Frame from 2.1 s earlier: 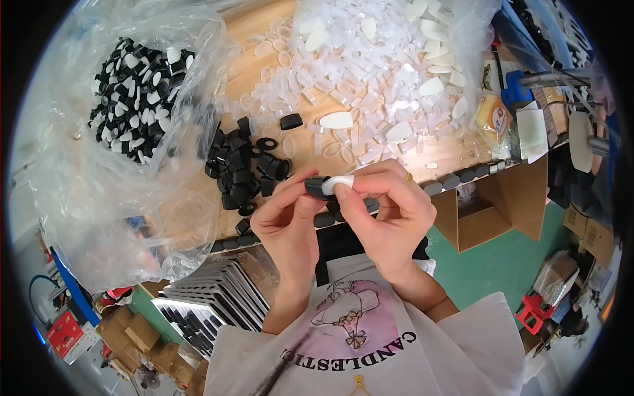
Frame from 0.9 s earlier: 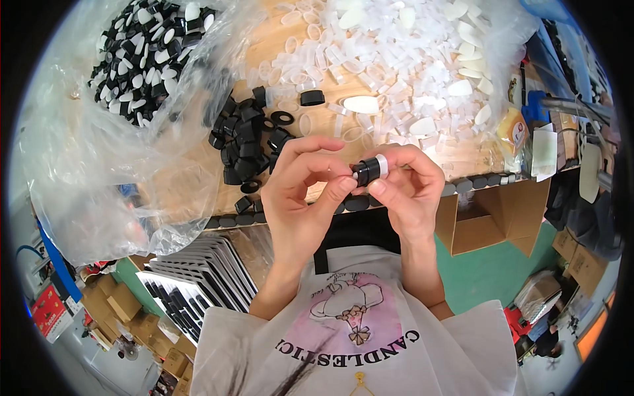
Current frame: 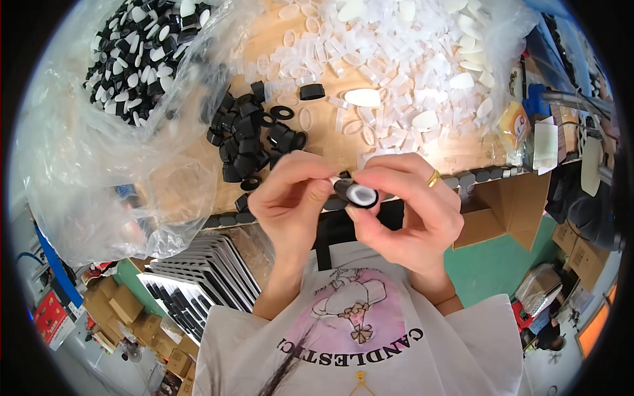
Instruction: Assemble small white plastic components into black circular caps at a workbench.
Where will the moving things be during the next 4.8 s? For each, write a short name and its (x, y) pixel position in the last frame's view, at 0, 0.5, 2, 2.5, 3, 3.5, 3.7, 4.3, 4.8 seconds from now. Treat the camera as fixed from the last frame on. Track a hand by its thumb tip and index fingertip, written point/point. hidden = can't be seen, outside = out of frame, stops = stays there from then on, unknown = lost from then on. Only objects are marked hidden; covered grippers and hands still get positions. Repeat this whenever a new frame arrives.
black oval cap: (357, 194) (348, 200) (351, 198) (357, 200) (361, 204) (322, 169) (319, 167) (336, 168) (354, 202)
white oval applicator tip: (349, 189) (335, 180) (350, 197) (360, 199) (338, 182) (321, 169) (318, 167) (331, 169) (345, 171)
small translucent plastic insert: hidden hidden hidden (379, 202) (368, 201) (322, 169) (319, 167) hidden hidden
translucent oval ring: hidden hidden hidden hidden hidden hidden hidden (339, 165) (352, 214)
left hand: (332, 178)/(326, 170) (321, 168)/(320, 155) (342, 195)/(342, 169) (346, 197)/(353, 171) (352, 202)/(358, 174) (324, 180)/(311, 155) (319, 177)/(308, 152) (334, 175)/(328, 152) (331, 200)/(344, 187)
right hand: (360, 207)/(363, 173) (352, 210)/(361, 180) (401, 82)/(407, 80) (398, 203)/(397, 218) (381, 214)/(376, 205) (364, 105)/(365, 94) (342, 104)/(338, 93) (352, 164)/(351, 157) (350, 222)/(358, 181)

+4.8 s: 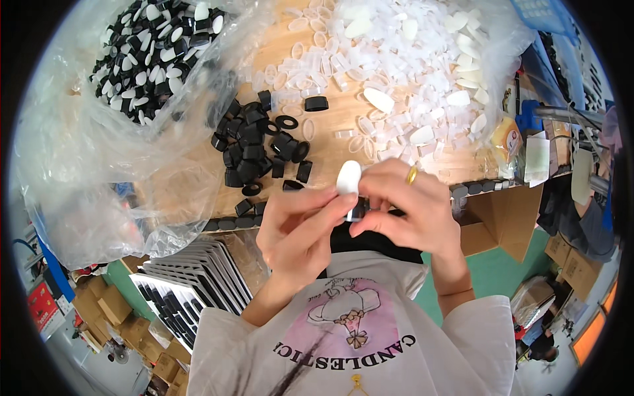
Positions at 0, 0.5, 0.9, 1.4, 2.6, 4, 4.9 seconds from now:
black oval cap: (356, 209) (358, 231) (287, 138) hidden hidden hidden hidden
white oval applicator tip: (349, 179) (356, 210) (301, 136) hidden hidden hidden hidden
black oval cap: (316, 104) (316, 104) (316, 104) hidden (330, 125) (362, 174) (360, 172)
white oval applicator tip: (378, 99) (378, 99) (378, 99) (386, 103) (375, 145) (382, 172) (352, 173)
left hand: (333, 207)/(347, 194) (334, 228)/(352, 226) (278, 173)/(277, 158) (374, 115)/(390, 91) (327, 123)/(335, 103) (352, 184)/(340, 160) (344, 176)/(336, 159)
right hand: (351, 227)/(361, 189) (349, 205)/(367, 154) (342, 194)/(370, 142) (393, 110)/(398, 105) (391, 151)/(391, 146) (379, 173)/(392, 169) (366, 182)/(414, 143)

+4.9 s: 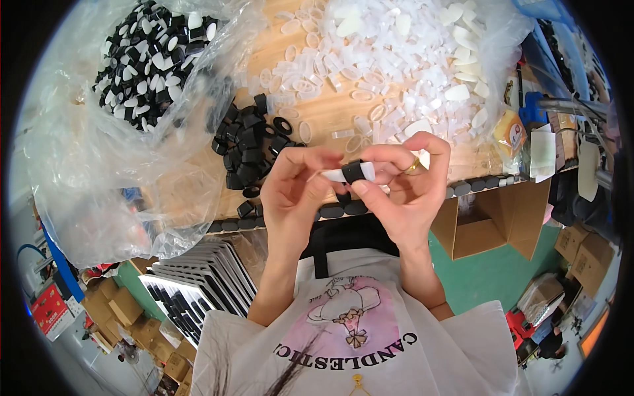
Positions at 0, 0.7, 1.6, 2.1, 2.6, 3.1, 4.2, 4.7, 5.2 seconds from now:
black oval cap: (353, 172) (359, 189) (360, 193) (356, 182) (346, 181) (351, 204) (348, 206) (344, 198) (356, 210)
white oval applicator tip: (344, 174) (342, 185) hidden hidden (345, 184) (351, 205) (345, 207) hidden hidden
small translucent plastic insert: hidden hidden hidden hidden hidden (371, 212) (343, 209) (347, 201) hidden
translucent oval ring: hidden hidden hidden hidden hidden hidden hidden (371, 191) (360, 208)
left hand: (337, 177)/(329, 160) (342, 196)/(338, 176) (338, 203)/(335, 190) (343, 208)/(344, 169) (336, 196)/(328, 168) (342, 215)/(339, 187) (347, 215)/(337, 186) (340, 208)/(334, 181) (344, 211)/(345, 188)
right hand: (360, 183)/(408, 141) (351, 205)/(393, 180) (354, 208)/(364, 201) (356, 193)/(359, 193) (398, 130)/(398, 121) (392, 213)/(390, 220) (381, 110)/(381, 100) (385, 195)/(380, 189) (368, 214)/(374, 202)

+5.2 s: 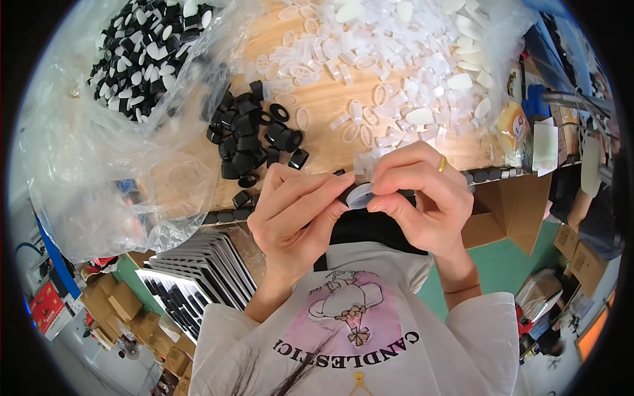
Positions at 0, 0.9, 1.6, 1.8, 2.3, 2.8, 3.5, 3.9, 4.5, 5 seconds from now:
black oval cap: (356, 196) (363, 204) (347, 229) (355, 235) (342, 222) hidden hidden hidden hidden hidden
white oval applicator tip: hidden (355, 169) (353, 193) (364, 203) (342, 188) hidden hidden hidden hidden hidden
black oval cap: hidden hidden hidden hidden hidden hidden hidden (312, 146) (350, 182) (356, 182)
white oval applicator tip: (419, 116) (419, 116) (419, 116) (419, 116) (419, 116) (418, 118) (401, 173) (383, 167) (361, 188) (362, 187)
translucent oval ring: (360, 196) (362, 217) hidden hidden hidden hidden hidden hidden hidden hidden
left hand: (343, 199)/(344, 174) (353, 210)/(346, 187) (322, 213)/(331, 220) (338, 225)/(344, 229) (318, 208)/(323, 206) (199, 57)/(192, 29) (332, 163)/(328, 143) (311, 158)/(313, 131) (346, 195)/(336, 174) (350, 194)/(342, 171)
right hand: (368, 203)/(375, 190) (361, 217)/(377, 186) (365, 176)/(395, 104) (374, 182)/(377, 165) (338, 223)/(356, 195) (427, 116)/(438, 115) (400, 181)/(412, 169) (386, 178)/(400, 165) (369, 191)/(384, 187) (372, 189)/(385, 186)

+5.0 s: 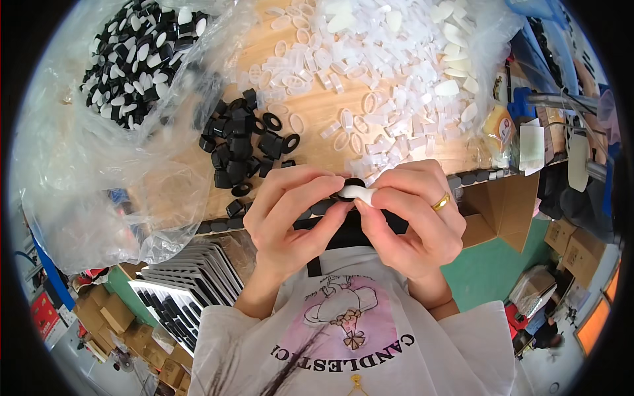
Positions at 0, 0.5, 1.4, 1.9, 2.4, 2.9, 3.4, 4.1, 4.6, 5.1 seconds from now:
black oval cap: (350, 189) (354, 178) (360, 202) (365, 208) (345, 201) (355, 217) (363, 225) (317, 186) (331, 189) (337, 199)
white oval applicator tip: (357, 194) (368, 168) (362, 201) (358, 197) (346, 199) (350, 200) (334, 194) (315, 187) (324, 184) (336, 181)
small translucent plastic insert: hidden hidden hidden hidden hidden hidden (368, 224) (317, 186) (330, 191) hidden
translucent oval ring: hidden hidden hidden hidden hidden hidden hidden hidden (338, 188) (337, 205)
left hand: (344, 201)/(337, 179) (354, 198)/(336, 151) (342, 196)/(342, 184) (332, 193)/(347, 177) (343, 208)/(335, 180) (347, 221)/(343, 193) (360, 237)/(354, 204) (317, 199)/(302, 175) (327, 202)/(318, 176) (334, 212)/(321, 181)
right hand: (366, 196)/(379, 192) (364, 186)/(371, 161) (357, 213)/(400, 171) (369, 218)/(391, 188) (425, 152)/(432, 139) (453, 168)/(455, 171) (372, 233)/(372, 237) (338, 137)/(335, 124) (355, 196)/(347, 193) (351, 201)/(354, 179)

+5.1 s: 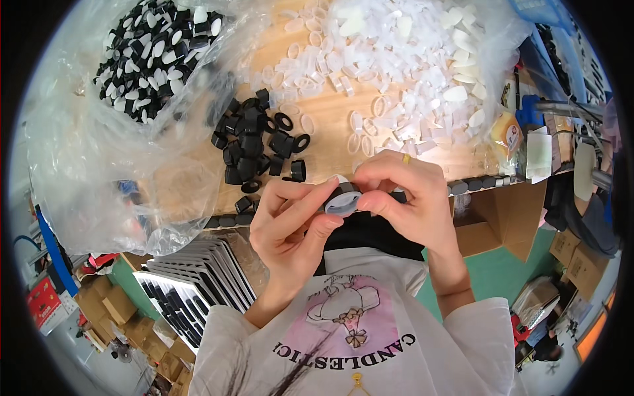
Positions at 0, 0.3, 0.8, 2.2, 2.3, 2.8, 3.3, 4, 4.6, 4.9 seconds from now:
black oval cap: (342, 198) (340, 205) (347, 212) (347, 187) (344, 188) (369, 220) (383, 243) (377, 231) (370, 207) (374, 204)
white oval applicator tip: (342, 180) (342, 188) (348, 190) (368, 192) (367, 193) hidden hidden hidden (387, 208) (392, 209)
translucent oval ring: (342, 204) (340, 212) (348, 220) (336, 187) (333, 188) (369, 221) (384, 244) (377, 233) (363, 207) (343, 196)
left hand: (339, 210)/(327, 180) (342, 221)/(327, 184) (340, 227)/(334, 192) (328, 185)/(341, 173) (327, 185)/(338, 171) (374, 234)/(390, 187) (375, 245)/(392, 215) (377, 240)/(384, 206) (357, 221)/(354, 198) (333, 193)/(328, 193)
right hand: (355, 201)/(359, 179) (357, 205)/(356, 195) (366, 196)/(359, 177) (375, 199)/(371, 182) (377, 201)/(373, 185) (370, 216)/(368, 206) (376, 223)/(382, 219) (380, 221)/(384, 220) (363, 225)/(373, 195) (368, 221)/(384, 196)

